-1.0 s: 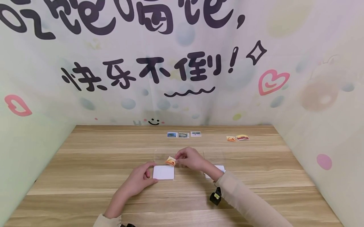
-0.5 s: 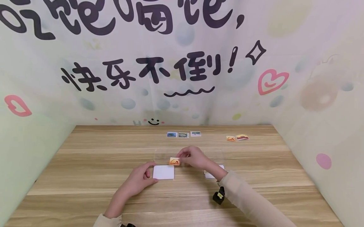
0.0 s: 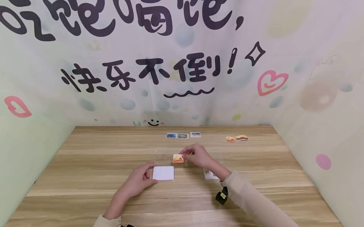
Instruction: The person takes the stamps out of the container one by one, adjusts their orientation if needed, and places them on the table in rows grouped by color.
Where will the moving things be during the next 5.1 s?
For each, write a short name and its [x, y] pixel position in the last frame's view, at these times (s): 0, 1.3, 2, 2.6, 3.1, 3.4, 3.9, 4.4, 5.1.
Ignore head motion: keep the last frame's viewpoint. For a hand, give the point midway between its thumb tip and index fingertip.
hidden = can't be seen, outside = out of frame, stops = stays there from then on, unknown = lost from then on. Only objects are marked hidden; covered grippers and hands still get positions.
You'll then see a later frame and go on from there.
orange and yellow stamp: [178, 158] [189, 153] [196, 150] [200, 148] [204, 146] [205, 144] [209, 143] [213, 141] [216, 139]
right hand: [181, 155] [193, 151] [199, 148] [204, 146] [207, 144] [209, 143] [213, 141] [216, 140] [219, 138]

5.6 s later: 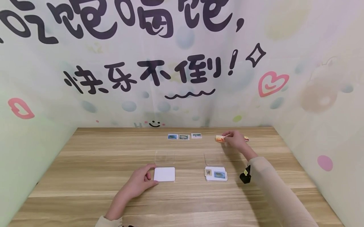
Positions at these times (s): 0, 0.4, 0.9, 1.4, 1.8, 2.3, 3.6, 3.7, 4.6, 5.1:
left hand: [158, 175] [158, 175] [158, 175] [158, 175] [158, 175] [158, 175] [162, 171] [163, 170] [181, 171] [187, 172]
right hand: [223, 137] [224, 137] [225, 138] [224, 138] [225, 138] [224, 138] [226, 139] [226, 139] [227, 144] [226, 148]

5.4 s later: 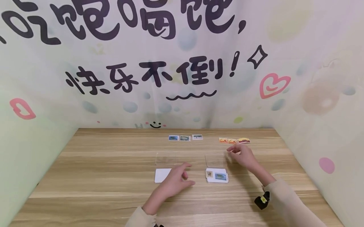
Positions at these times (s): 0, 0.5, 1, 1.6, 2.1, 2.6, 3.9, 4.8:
left hand: [193, 174] [199, 176] [206, 176] stops
right hand: [227, 152] [228, 159] [227, 164] [226, 171] [225, 174] [225, 176] [227, 172] [227, 169]

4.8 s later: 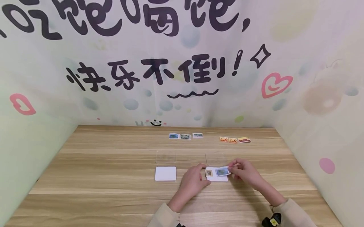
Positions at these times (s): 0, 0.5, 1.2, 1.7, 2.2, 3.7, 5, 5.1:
blue and green stamp: [223, 172] [222, 167] [216, 160] [211, 155] [207, 151] [198, 142] [194, 139] [193, 139]
left hand: [207, 175] [208, 175] [207, 175] [206, 175] [206, 175] [207, 175] [209, 189] [210, 191]
right hand: [228, 168] [227, 164] [221, 158] [217, 153] [212, 149] [202, 139] [198, 137] [198, 137]

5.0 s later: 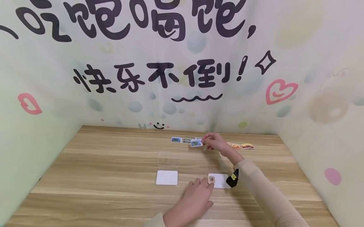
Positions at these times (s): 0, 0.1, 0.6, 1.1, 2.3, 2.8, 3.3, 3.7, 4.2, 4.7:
blue and green stamp: [196, 143] [196, 143] [193, 143] [189, 142] [180, 139] [177, 138] [172, 137] [169, 138] [167, 138] [166, 138]
left hand: [211, 193] [212, 196] [216, 203] [215, 209] stops
right hand: [201, 141] [201, 141] [198, 141] [194, 141] [185, 137] [182, 137] [177, 136] [174, 136] [172, 137] [170, 137]

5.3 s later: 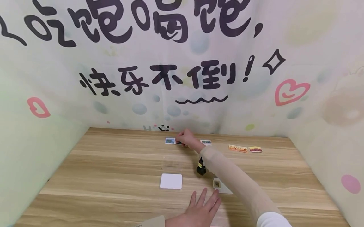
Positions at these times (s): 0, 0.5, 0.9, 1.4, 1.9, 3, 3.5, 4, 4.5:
right hand: [174, 141] [175, 140] [174, 138] [177, 138] [180, 140] [189, 144] [194, 146] [198, 150] [203, 152]

